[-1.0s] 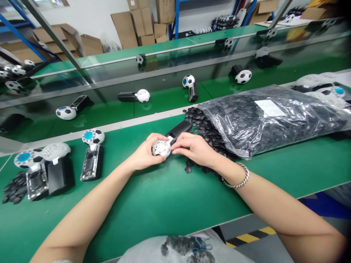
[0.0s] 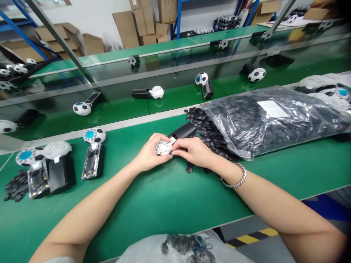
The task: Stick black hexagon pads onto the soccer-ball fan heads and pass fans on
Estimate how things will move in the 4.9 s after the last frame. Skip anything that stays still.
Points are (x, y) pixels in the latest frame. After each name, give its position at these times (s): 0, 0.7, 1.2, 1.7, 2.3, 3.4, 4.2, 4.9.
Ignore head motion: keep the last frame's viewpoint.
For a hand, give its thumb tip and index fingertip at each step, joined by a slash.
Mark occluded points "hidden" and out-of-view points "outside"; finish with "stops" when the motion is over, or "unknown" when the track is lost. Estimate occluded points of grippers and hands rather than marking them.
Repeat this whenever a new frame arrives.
soccer-ball fan with black handle: (173, 140) (174, 136) (140, 90) (139, 87) stops
soccer-ball fan with black handle: (150, 93) (150, 93) (150, 93) (182, 83) (164, 147) (165, 147) (163, 142) (162, 141)
black hexagon pad: hidden hidden hidden (188, 136) (179, 142) (171, 150) hidden hidden
black hexagon pad: hidden hidden hidden hidden hidden hidden (193, 140) (183, 142)
left hand: (171, 156)/(171, 143) (167, 147)/(168, 137) (155, 96)/(155, 83) (169, 100)/(170, 92) (163, 157)/(167, 134) (168, 153)/(170, 134) (176, 158)/(175, 136) (172, 157)/(175, 139)
right hand: (173, 152)/(173, 153) (174, 147)/(177, 145) (195, 138)/(195, 139) (193, 136)/(188, 138) (182, 141)/(180, 141) (183, 143)/(183, 141) (193, 140)/(194, 141) (185, 143)/(181, 144)

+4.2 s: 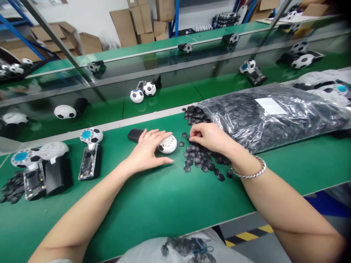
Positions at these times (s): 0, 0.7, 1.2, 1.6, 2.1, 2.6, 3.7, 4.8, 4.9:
soccer-ball fan with black handle: (156, 142) (156, 140) (153, 141) (153, 140) (154, 139) (160, 139) (161, 137) (166, 140) (166, 140)
black hexagon pad: (190, 139) (180, 141) (172, 149) (170, 149) (169, 149) (164, 154) hidden hidden hidden
black hexagon pad: hidden hidden hidden hidden hidden (183, 135) (168, 151) hidden hidden
left hand: (172, 157)/(172, 135) (168, 156)/(172, 138) (169, 153)/(170, 135) (170, 153)/(169, 134) (170, 152)/(170, 136) (166, 158)/(173, 140) (173, 157)/(173, 139) (161, 156)/(167, 142) (161, 156)/(167, 142)
right hand: (190, 138)/(191, 140) (182, 142)/(178, 143) (175, 148)/(174, 150) (172, 149)/(173, 150) (171, 146)/(172, 138) (183, 135)/(182, 135) (172, 151)/(168, 154) (182, 140)/(178, 139) (180, 141)/(175, 139)

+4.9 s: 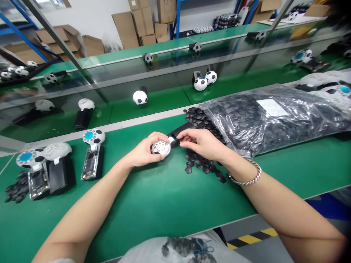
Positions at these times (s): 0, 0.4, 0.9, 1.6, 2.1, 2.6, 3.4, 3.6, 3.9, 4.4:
soccer-ball fan with black handle: (169, 141) (170, 141) (170, 141) (130, 78) (163, 93) stops
soccer-ball fan with black handle: (140, 96) (140, 96) (140, 96) (140, 96) (167, 86) (151, 136) (156, 154) (160, 153) (159, 154) (161, 150)
black hexagon pad: (179, 141) (171, 149) (167, 150) hidden hidden hidden hidden hidden hidden hidden
black hexagon pad: hidden hidden hidden hidden hidden hidden hidden (194, 128) (186, 133) (173, 147)
left hand: (163, 157)/(169, 143) (168, 157)/(168, 141) (168, 154)/(169, 142) (139, 107)/(136, 99) (177, 98)/(174, 84) (172, 146)/(167, 130) (173, 153)/(170, 133) (167, 150)/(168, 128) (168, 153)/(169, 129) (170, 155)/(169, 129)
right hand: (182, 142)/(177, 140) (173, 151)/(171, 151) (168, 151)/(169, 151) (195, 137)/(193, 129) unknown

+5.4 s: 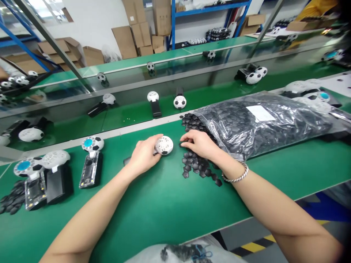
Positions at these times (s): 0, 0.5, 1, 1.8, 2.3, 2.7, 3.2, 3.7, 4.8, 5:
soccer-ball fan with black handle: (155, 150) (155, 146) (154, 145) (160, 146) (164, 141) (164, 141) (167, 144) stops
black hexagon pad: (182, 143) (178, 143) (168, 154) (162, 160) hidden hidden hidden hidden hidden hidden
black hexagon pad: hidden hidden hidden (188, 142) (175, 147) (167, 155) (167, 159) hidden hidden hidden
left hand: (159, 153)/(164, 136) (152, 152)/(167, 138) (170, 158)/(167, 138) (169, 165)/(172, 144) (163, 160)/(171, 141) (171, 160)/(172, 142) (170, 161)/(170, 134) (164, 160)/(167, 143) stops
right hand: (182, 144)/(181, 143) (180, 144)/(175, 144) (169, 154)/(171, 154) (192, 142)/(191, 143) (178, 148)/(174, 148) (169, 154)/(168, 156) (174, 147)/(175, 144) (186, 150)/(186, 146) (175, 146)/(171, 145) (173, 151)/(168, 154)

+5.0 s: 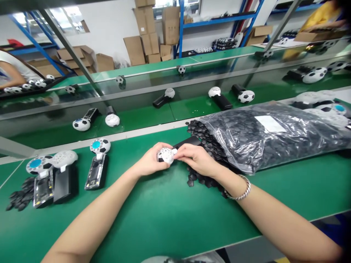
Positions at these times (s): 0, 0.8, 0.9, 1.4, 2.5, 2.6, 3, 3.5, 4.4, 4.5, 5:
black hexagon pad: (174, 156) (172, 161) (171, 161) (172, 160) (172, 161) (172, 161) (172, 161) (172, 160) (172, 163) (173, 160) (171, 163)
left hand: (169, 165)/(172, 149) (173, 165)/(172, 151) (173, 165)/(172, 150) (176, 164)/(172, 151) (173, 165)/(172, 151) (173, 165)/(172, 152) (173, 164)/(173, 152) (172, 164)/(172, 152) (171, 166)/(172, 149) stops

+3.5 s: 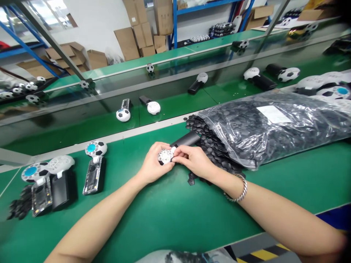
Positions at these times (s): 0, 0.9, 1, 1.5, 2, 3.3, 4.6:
soccer-ball fan with black handle: (174, 150) (174, 150) (174, 150) (174, 151) (173, 151) (136, 100) (146, 108)
soccer-ball fan with black handle: (258, 77) (258, 77) (258, 77) (258, 77) (258, 77) (193, 88) (152, 168)
left hand: (172, 163)/(171, 151) (170, 165)/(171, 148) (170, 165)/(171, 149) (170, 166)/(172, 150) (170, 164)/(172, 151) (141, 109)/(134, 105) (163, 166)/(160, 149)
right hand: (174, 159)/(173, 160) (174, 161)/(174, 163) (175, 159)/(173, 160) (173, 161)/(171, 163) (172, 159)/(174, 160) (195, 101)/(197, 88) (182, 157)/(180, 156)

